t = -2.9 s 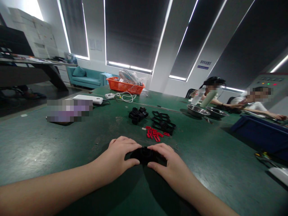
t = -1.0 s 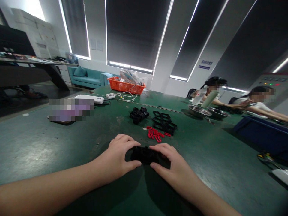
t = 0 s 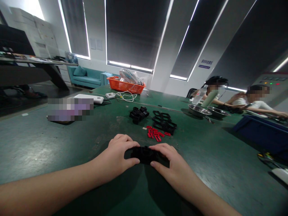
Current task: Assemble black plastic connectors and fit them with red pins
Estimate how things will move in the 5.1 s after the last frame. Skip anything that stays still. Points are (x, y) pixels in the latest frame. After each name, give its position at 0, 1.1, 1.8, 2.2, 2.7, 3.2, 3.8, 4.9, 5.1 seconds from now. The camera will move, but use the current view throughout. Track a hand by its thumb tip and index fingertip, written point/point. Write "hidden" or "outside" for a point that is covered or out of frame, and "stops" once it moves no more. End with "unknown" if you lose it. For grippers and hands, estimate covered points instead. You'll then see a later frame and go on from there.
right hand: (153, 163)/(148, 150) (153, 163)/(147, 150) (153, 163)/(147, 150) (153, 163)/(148, 151) (153, 164)/(148, 151) (153, 163)/(148, 150) (154, 165)/(148, 153) (170, 144)/(167, 135) (168, 144)/(166, 134)

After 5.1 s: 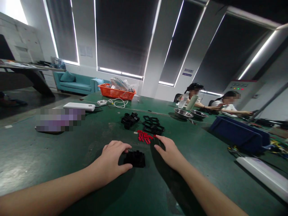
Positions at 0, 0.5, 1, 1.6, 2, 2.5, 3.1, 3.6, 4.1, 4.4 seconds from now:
red pin: hidden hidden (150, 144) (150, 148) (150, 145) (149, 150) (150, 151) (150, 153) stops
right hand: (156, 145)/(154, 136) (152, 147)/(148, 138) (154, 148)/(149, 143) (153, 147)/(150, 148) (153, 145)/(149, 146) (152, 149)/(148, 149) (152, 152)/(147, 150) (150, 155)/(148, 155) (150, 159)/(145, 155) (149, 158)/(144, 154)

